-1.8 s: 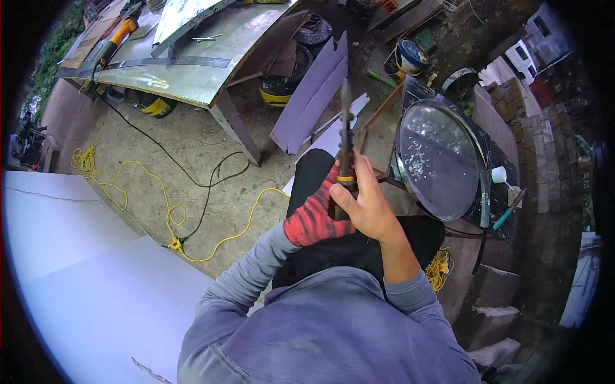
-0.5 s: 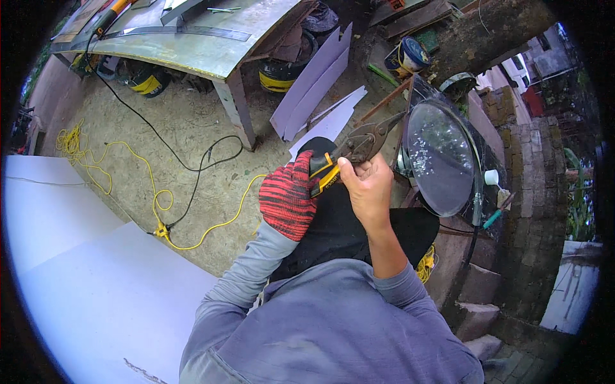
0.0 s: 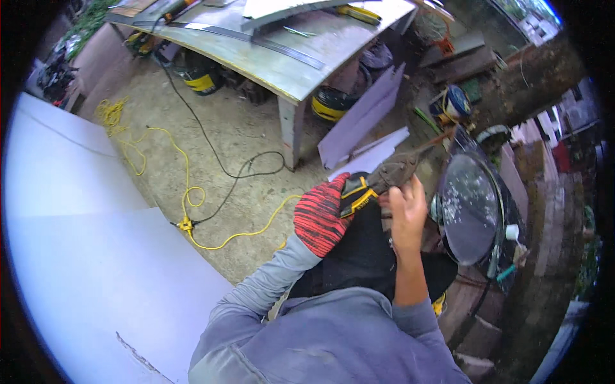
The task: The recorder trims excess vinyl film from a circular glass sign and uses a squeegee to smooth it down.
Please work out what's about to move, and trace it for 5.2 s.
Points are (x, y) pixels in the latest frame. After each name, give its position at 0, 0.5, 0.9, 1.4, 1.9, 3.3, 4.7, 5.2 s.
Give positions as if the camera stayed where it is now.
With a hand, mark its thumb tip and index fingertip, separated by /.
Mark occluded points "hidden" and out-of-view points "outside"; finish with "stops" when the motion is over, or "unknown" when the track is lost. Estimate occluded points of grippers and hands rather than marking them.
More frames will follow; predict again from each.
tin snips with yellow and black handles: (382, 179) (187, 38) (204, 32) (263, 37) (263, 37) hidden hidden hidden
bunch of small silver metal clips: (458, 206) (458, 206) (458, 206) (458, 206) (458, 206) (455, 192) hidden hidden
left hand: (349, 213)/(344, 176) (196, 55)/(170, 56) (206, 38)/(182, 36) (321, 131)/(306, 103) (405, 181)/(409, 165) (404, 191)/(408, 180) stops
right hand: (394, 187)/(402, 172) (359, 250)/(365, 230) (295, 294)/(289, 274) (343, 303)/(337, 281) (458, 247)/(464, 239) (454, 194)/(460, 189) (459, 186)/(461, 185) (459, 192)/(461, 183)

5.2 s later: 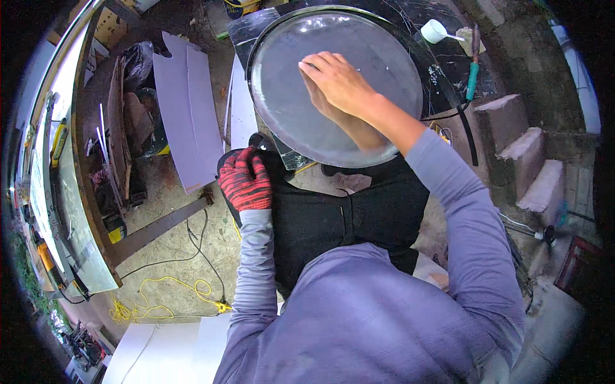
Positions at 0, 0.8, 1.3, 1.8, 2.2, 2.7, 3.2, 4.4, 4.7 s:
left hand: (256, 160)/(250, 150) (258, 159)/(253, 149) (259, 158)/(254, 148) (260, 159)/(254, 148) (259, 158)/(254, 148) (262, 158)/(255, 148) (253, 156)/(249, 143) (261, 133)/(244, 110) (261, 132)/(245, 110)
right hand: (312, 79)/(303, 68) (374, 89)/(370, 83) (373, 91)/(373, 86) (377, 91)/(377, 85) (372, 90)/(376, 85) (347, 93)/(349, 88) (296, 115)/(292, 111) (303, 163)/(289, 141) (305, 165)/(293, 142)

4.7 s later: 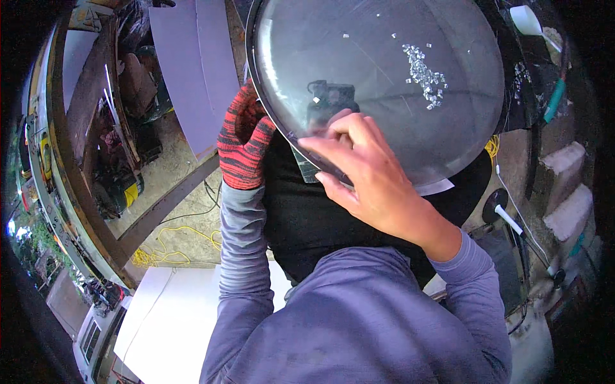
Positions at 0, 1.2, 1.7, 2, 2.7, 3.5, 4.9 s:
left hand: (273, 119)/(250, 84) (284, 100)/(267, 72) (285, 96)/(272, 65) (277, 98)/(271, 74) (277, 109)/(272, 82) (263, 76)/(250, 70) (281, 62)/(275, 30)
right hand: (330, 180)/(314, 149) (333, 133)/(315, 117) (323, 136)/(306, 118) (315, 123)/(305, 110) (327, 122)/(297, 101) (320, 127)/(295, 97) (330, 128)/(300, 106)

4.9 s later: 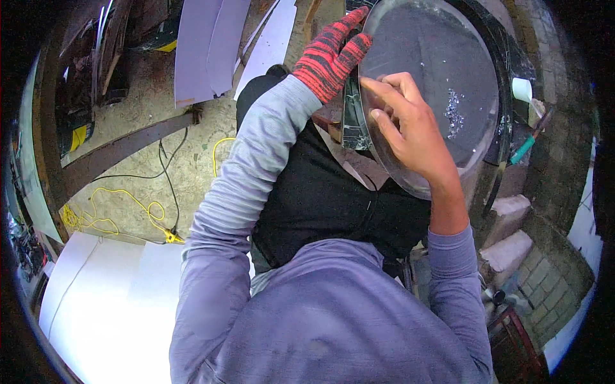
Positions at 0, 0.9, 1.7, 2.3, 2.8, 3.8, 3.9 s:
left hand: (367, 41)/(363, 14) (358, 47)/(361, 16) (360, 48)/(364, 19) (353, 54)/(359, 25) (363, 38)/(351, 24) (370, 52)/(343, 49) (374, 43)/(348, 45)

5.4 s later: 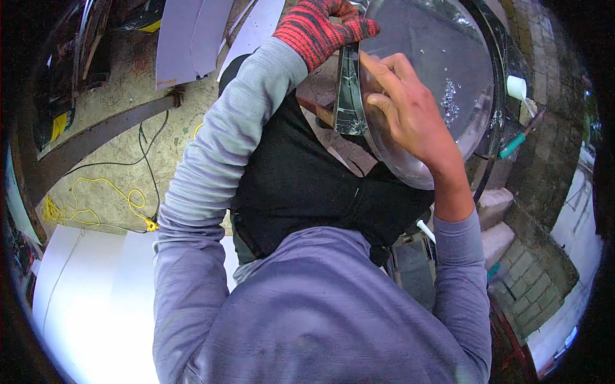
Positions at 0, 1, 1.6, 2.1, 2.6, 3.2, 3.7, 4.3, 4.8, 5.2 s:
left hand: (370, 28)/(351, 24) (354, 31)/(350, 17) (339, 36)/(346, 26) unknown
right hand: (378, 98)/(364, 57) (381, 97)/(365, 54) (379, 97)/(364, 54) (386, 101)/(375, 61) (381, 100)/(366, 62) (376, 105)/(363, 65) (377, 104)/(363, 67) (378, 106)/(369, 68) (425, 114)/(431, 91) (377, 106)/(372, 93)

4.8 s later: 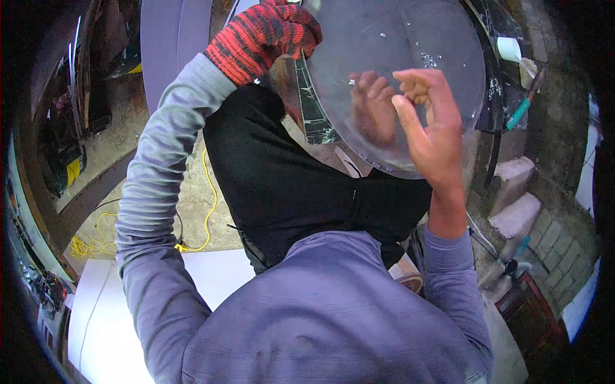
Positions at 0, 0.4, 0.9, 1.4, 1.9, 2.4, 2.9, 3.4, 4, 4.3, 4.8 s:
left hand: (302, 47)/(312, 48) (301, 49)/(308, 50) (302, 42)/(309, 43) (312, 41)/(319, 41) (301, 42)/(313, 43) (289, 52)/(296, 53) (294, 47)/(297, 53) (300, 48)/(310, 48) (297, 49)/(302, 52) (301, 41)/(309, 48) (294, 46)/(308, 47)
right hand: (399, 100)/(399, 74) (345, 104)/(336, 92) (335, 99)/(324, 87) (340, 97)/(330, 87) (411, 98)/(405, 91) (448, 78)/(448, 70) (429, 48)/(428, 42) (423, 41)/(422, 35) (416, 28)/(420, 23) (345, 79)/(355, 76) (370, 72)/(374, 66)

